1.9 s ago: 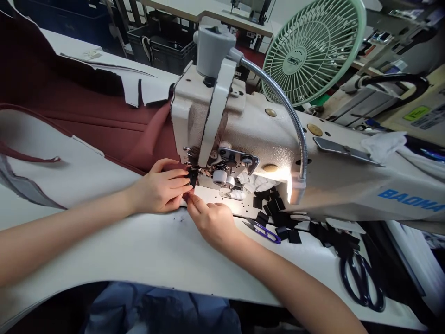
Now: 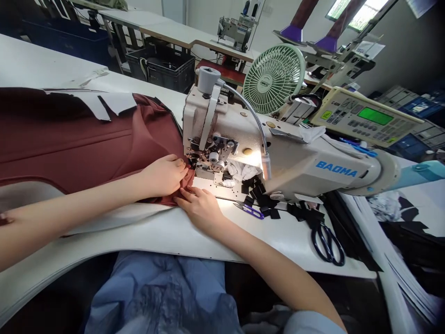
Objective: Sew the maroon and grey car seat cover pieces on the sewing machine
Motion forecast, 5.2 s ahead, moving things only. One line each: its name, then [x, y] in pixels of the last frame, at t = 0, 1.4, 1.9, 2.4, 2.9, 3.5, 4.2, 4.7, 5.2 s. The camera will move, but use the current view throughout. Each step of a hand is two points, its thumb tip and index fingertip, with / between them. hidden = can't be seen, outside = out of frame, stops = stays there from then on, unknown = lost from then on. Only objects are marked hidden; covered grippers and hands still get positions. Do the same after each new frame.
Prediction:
maroon seat cover with white backing: [94, 148] [126, 150] [101, 146] [105, 148] [106, 145] [111, 139] stops
small black fabric tab: hidden [303, 211] [189, 168] [191, 174] [193, 170] [192, 164] stops
left hand: [183, 182]/[181, 183] [186, 187]/[189, 181] [186, 181]/[189, 171] [187, 176]/[190, 173] [186, 171]/[191, 170] [185, 178]/[185, 181] stops
right hand: [185, 202]/[176, 198] [312, 220]/[305, 210] [192, 177]/[188, 178] [184, 198]/[180, 201] [188, 197]/[185, 202] [214, 181]/[215, 183] [225, 178]/[228, 177] [227, 176]/[229, 178] [229, 172]/[230, 175]

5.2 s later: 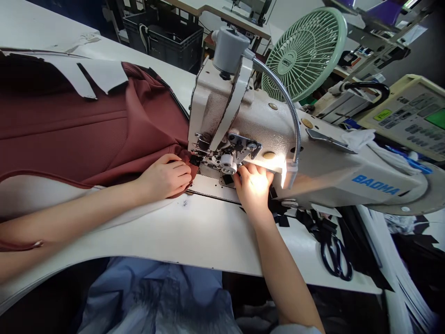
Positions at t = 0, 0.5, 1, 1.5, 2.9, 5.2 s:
maroon seat cover with white backing: [90, 128] [85, 131] [91, 129] [98, 127] [46, 123] outside
small black fabric tab: [235, 177] [192, 166] [195, 171] [195, 172] hidden hidden
left hand: [188, 178]/[187, 181] [187, 179]/[191, 168] [187, 171]/[191, 173] [189, 172]/[192, 175] [193, 155]/[193, 155] unknown
right hand: [236, 173]/[238, 175] [190, 174]/[195, 173] [184, 194]/[179, 187] [186, 201]/[182, 199] [195, 184]/[187, 175] [115, 306]/[145, 284]

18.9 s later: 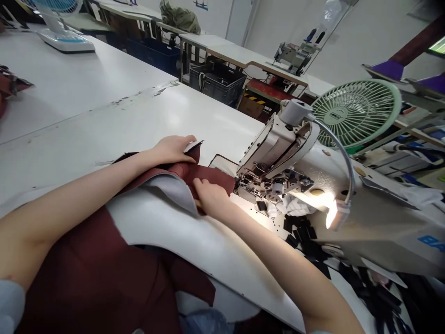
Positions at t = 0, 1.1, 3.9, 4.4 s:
curved maroon side piece with pale backing: [111, 250] [99, 237] hidden [147, 275]
maroon center panel with grey backing: hidden outside [117, 187] [127, 174]
left hand: [194, 159]/[193, 145] outside [211, 192]/[199, 194] [202, 198]/[200, 200]
right hand: [192, 197]/[195, 191] [193, 191]/[181, 175] unknown

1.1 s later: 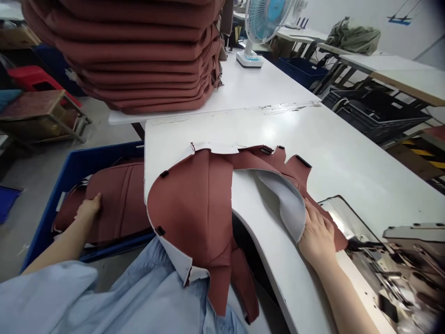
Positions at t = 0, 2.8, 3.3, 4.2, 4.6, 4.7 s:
curved maroon side piece with pale backing: [212, 195] hidden [244, 252] [252, 247] [265, 263] [270, 265]
maroon center panel with grey backing: [117, 199] [265, 178] [263, 170] [283, 172] [292, 181] [296, 183]
left hand: [125, 190]/[118, 197] [327, 238]/[309, 228] [306, 233]/[302, 233] [333, 242]/[326, 242] [345, 256]/[340, 256] [346, 259]/[342, 258]

